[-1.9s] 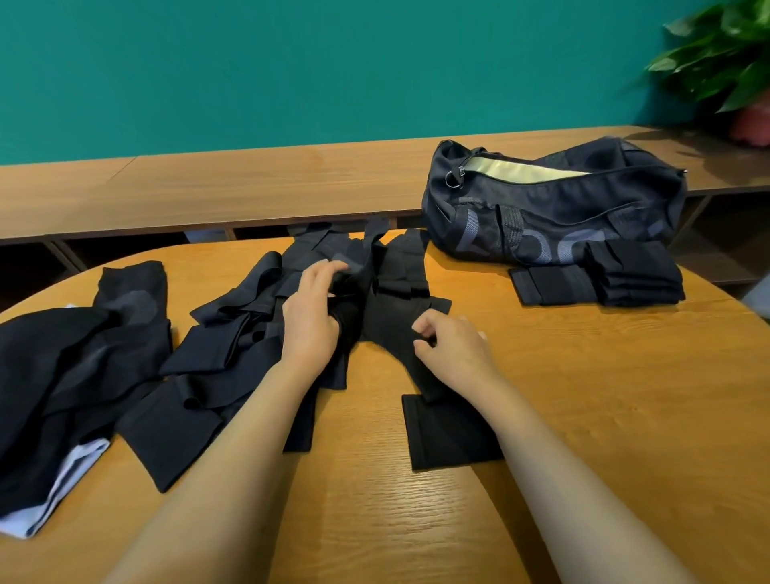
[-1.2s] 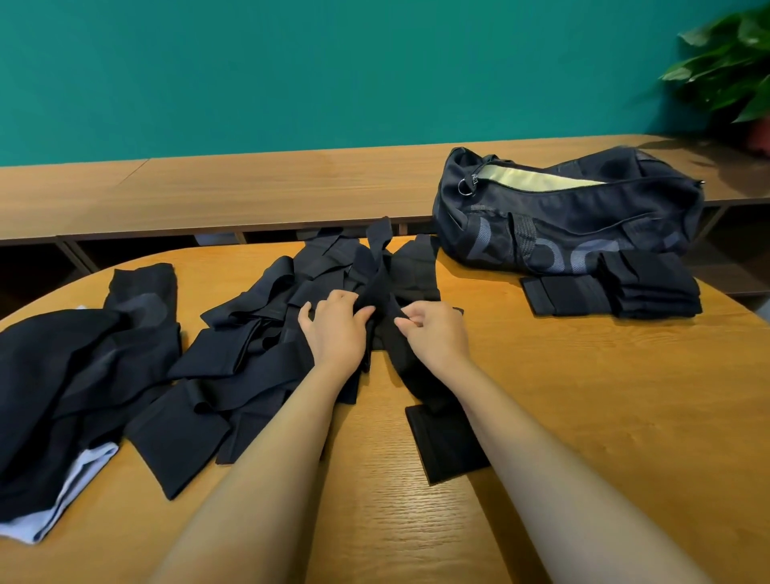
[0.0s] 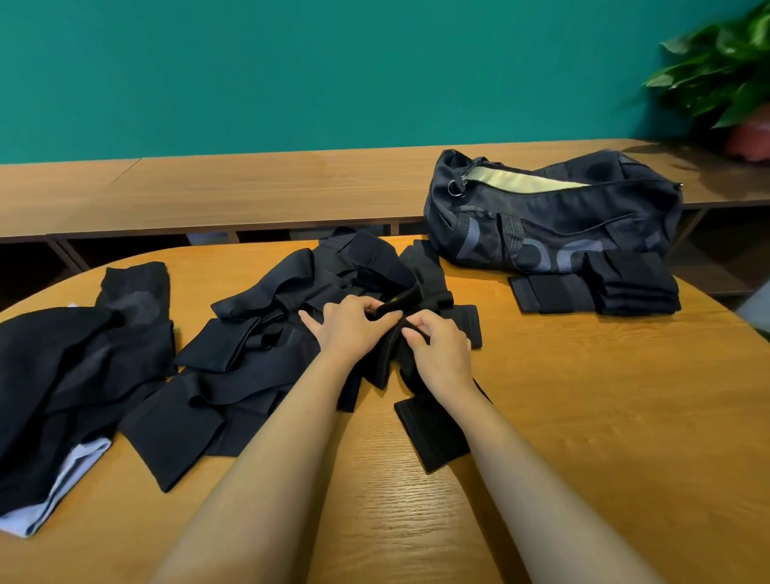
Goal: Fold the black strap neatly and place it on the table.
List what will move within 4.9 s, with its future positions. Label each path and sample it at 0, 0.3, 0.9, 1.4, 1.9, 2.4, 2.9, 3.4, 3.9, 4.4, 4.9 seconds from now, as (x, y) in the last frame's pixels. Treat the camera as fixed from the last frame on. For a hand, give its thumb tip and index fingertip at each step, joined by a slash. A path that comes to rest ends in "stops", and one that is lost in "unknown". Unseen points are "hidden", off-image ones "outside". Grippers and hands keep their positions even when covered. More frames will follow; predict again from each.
black wrist wrap with strap: (431, 407) (431, 410) (433, 420) (447, 438) (449, 434) (490, 421) (507, 434) (542, 511) (539, 514) (526, 503) (531, 527)
left hand: (398, 304)/(387, 307) (399, 309)/(393, 314) (388, 314)/(375, 335) (400, 321)/(387, 291) (435, 316)/(434, 330) (442, 323)/(460, 306) (477, 417)/(480, 387) (543, 575)/(529, 511) (526, 571)/(525, 548) (514, 555)/(504, 543) (532, 575)/(510, 539)
right hand: (402, 327)/(399, 322) (412, 333)/(408, 327) (419, 344)/(417, 345) (439, 350)/(436, 346) (433, 343)/(431, 342) (527, 323)/(527, 318) (510, 410)/(548, 360) (561, 548)/(551, 503) outside/(545, 552) (542, 572)/(543, 557) (561, 572)/(553, 549)

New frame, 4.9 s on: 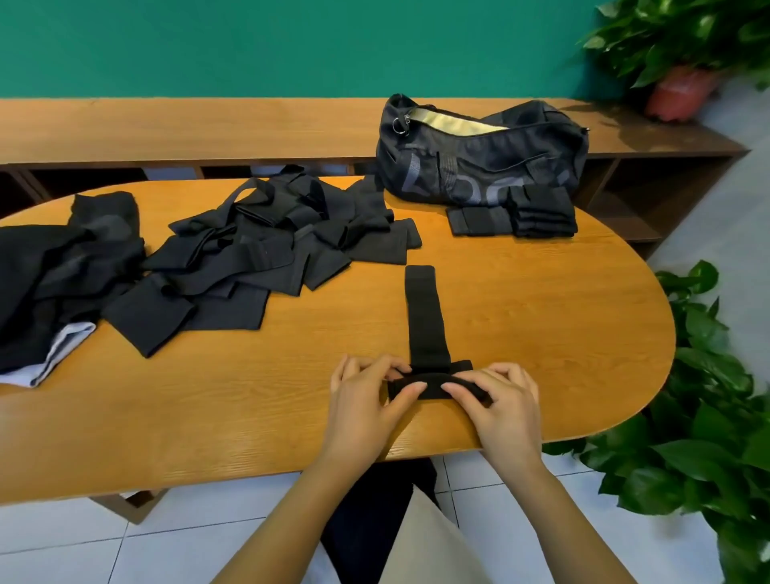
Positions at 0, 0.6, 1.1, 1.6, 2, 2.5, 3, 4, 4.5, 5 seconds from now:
left hand: (425, 381)/(414, 367) (408, 377)/(411, 365) (403, 374)/(383, 331) (430, 400)/(419, 365) (423, 385)/(421, 369) (424, 388)/(416, 370) (423, 385)/(421, 366) (421, 385)/(415, 369) (400, 362)/(401, 355) (399, 369)/(413, 348)
right hand: (447, 383)/(448, 378) (447, 389)/(453, 368) (456, 369)/(478, 334) (440, 393)/(438, 362) (435, 395)/(438, 362) (432, 382)/(430, 371) (427, 391)/(429, 369) (432, 375)/(436, 360) (440, 375)/(451, 351) (436, 372)/(439, 333)

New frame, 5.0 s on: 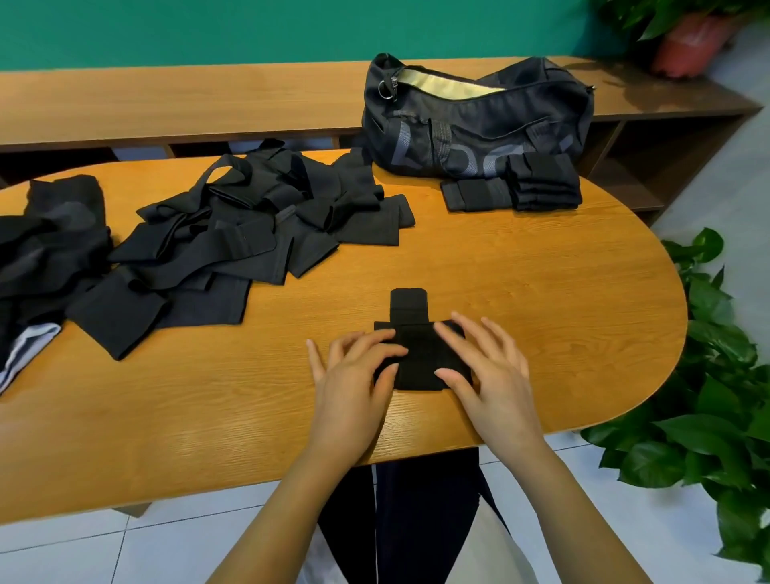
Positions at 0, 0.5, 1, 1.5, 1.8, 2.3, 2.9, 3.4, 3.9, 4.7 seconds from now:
black wrist wrap with strap: (419, 352) (420, 350) (421, 354) (422, 356) (425, 358) (425, 357) (421, 335) (421, 328) (431, 298) (475, 178)
left hand: (395, 362)/(409, 339) (428, 388)/(420, 352) (427, 380)/(418, 352) (417, 368)/(416, 355) (423, 381)/(418, 345) (416, 369)/(414, 347) (391, 353)/(359, 298) (407, 363)/(395, 321) (412, 312)/(411, 297) (367, 241)/(353, 224)
right hand: (435, 364)/(437, 321) (435, 371)/(423, 349) (437, 370)/(427, 359) (434, 375)/(426, 357) (439, 370)/(429, 357) (438, 372)/(434, 350) (445, 362)/(477, 304) (447, 357)/(440, 326) (437, 334)/(427, 318) (449, 202)/(475, 177)

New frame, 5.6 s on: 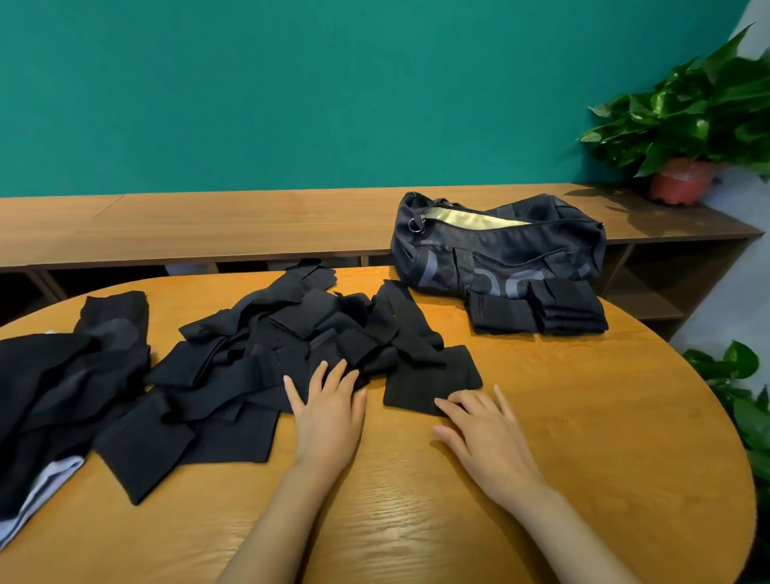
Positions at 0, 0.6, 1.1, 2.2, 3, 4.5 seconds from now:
black wrist wrap with strap: (423, 378) (423, 373) (440, 388) (432, 484) (435, 526) (412, 559)
left hand: (363, 383)/(357, 364) (372, 343)/(373, 325) (338, 352)/(356, 341) (405, 439)/(413, 413) (413, 473)/(428, 450) outside/(395, 541)
right hand: (436, 420)/(432, 392) (422, 379)/(446, 335) (445, 387)/(457, 383) (434, 417)/(425, 396) (440, 413)/(427, 392) outside/(426, 552)

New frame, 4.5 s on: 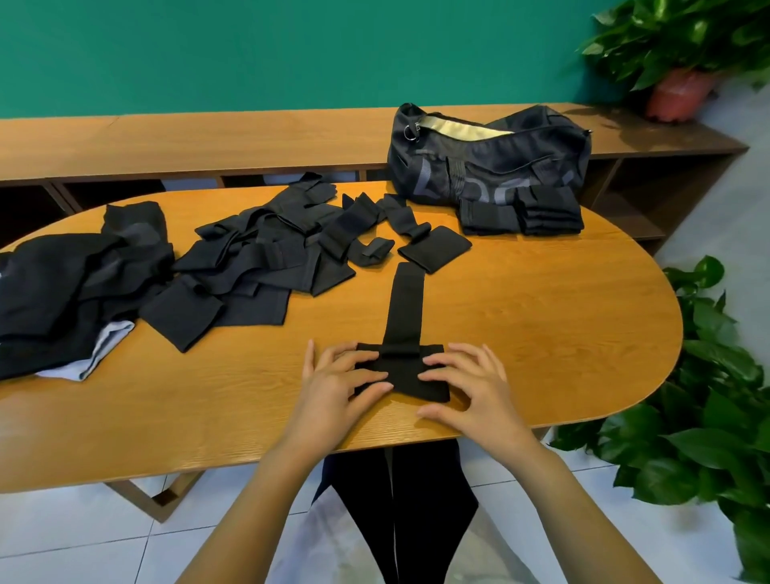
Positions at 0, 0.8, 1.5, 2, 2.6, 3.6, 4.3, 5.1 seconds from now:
left hand: (389, 384)/(392, 370) (381, 382)/(384, 379) (392, 394)/(381, 373) (370, 373)/(366, 364) (394, 401)/(390, 369) (404, 381)/(394, 353) (404, 376)/(394, 361) (390, 364)/(387, 360)
right hand: (419, 402)/(415, 373) (426, 375)/(427, 361) (429, 379)/(424, 366) (432, 372)/(441, 362) (425, 379)/(417, 356) (408, 375)/(405, 366) (410, 368)/(410, 357) (408, 374)/(415, 352)

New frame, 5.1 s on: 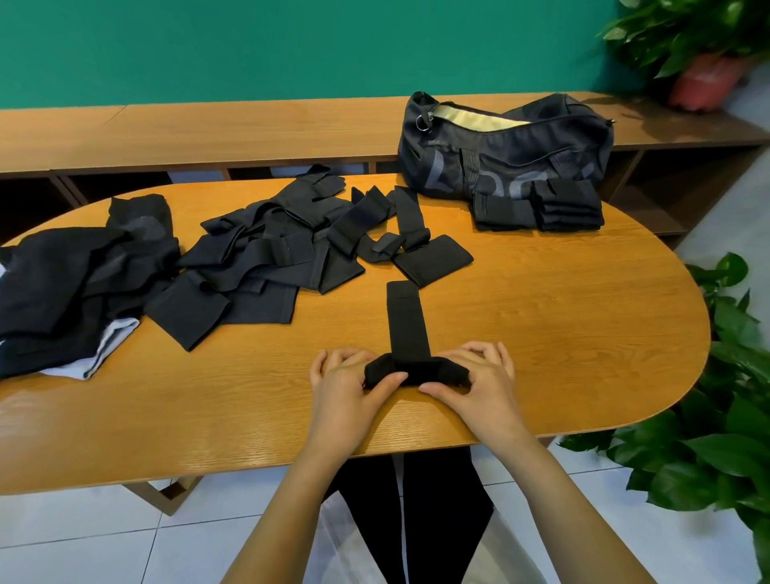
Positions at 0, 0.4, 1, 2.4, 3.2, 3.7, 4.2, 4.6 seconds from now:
black wrist wrap with strap: (414, 356) (415, 353) (411, 360) (415, 364) (416, 366) (421, 353) (419, 358) (431, 316)
left hand: (403, 369)/(398, 362) (398, 367)/(392, 355) (412, 387)/(409, 372) (412, 382)/(406, 364) (413, 383)/(402, 365) (391, 366)/(385, 349) (414, 387)/(405, 344) (412, 327)/(415, 318)
right hand: (420, 378)/(427, 354) (432, 365)/(439, 354) (429, 367)/(417, 361) (425, 377)/(420, 376) (431, 373)/(431, 356) (435, 363)/(443, 342) (441, 356)/(458, 320) (427, 353)/(426, 347)

